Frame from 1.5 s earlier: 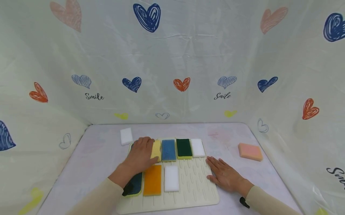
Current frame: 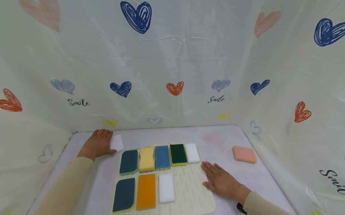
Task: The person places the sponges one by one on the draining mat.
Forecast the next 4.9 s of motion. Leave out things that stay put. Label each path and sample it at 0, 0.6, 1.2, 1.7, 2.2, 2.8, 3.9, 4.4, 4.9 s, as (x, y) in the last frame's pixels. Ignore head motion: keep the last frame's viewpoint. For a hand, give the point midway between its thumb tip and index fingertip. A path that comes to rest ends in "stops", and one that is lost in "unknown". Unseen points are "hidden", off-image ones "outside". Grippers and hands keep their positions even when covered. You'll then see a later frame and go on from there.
white sponge: (116, 143) (116, 143) (116, 140) (114, 136) (118, 136) (136, 142) (182, 177) (185, 182) (186, 184)
left hand: (109, 144) (111, 146) (110, 143) (108, 139) (111, 139) (131, 145) (180, 180) (184, 186) (184, 188)

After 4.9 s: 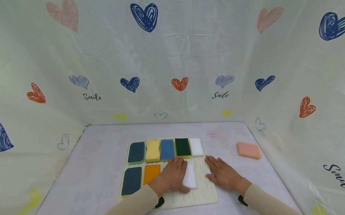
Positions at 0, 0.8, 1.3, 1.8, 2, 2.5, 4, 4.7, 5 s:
left hand: (187, 179) (188, 176) (156, 153) (118, 164) (119, 168) (121, 171) stops

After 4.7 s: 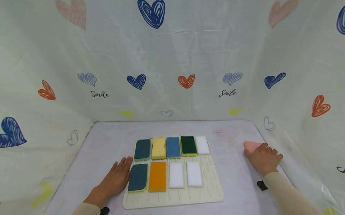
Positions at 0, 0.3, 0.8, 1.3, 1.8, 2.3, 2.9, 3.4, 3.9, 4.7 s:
pink and orange sponge: (255, 148) (251, 146) (247, 143) (234, 143) (219, 155) (211, 168) (207, 170) stops
right hand: (257, 151) (254, 151) (251, 148) (238, 145) (222, 157) (214, 170) (209, 171) stops

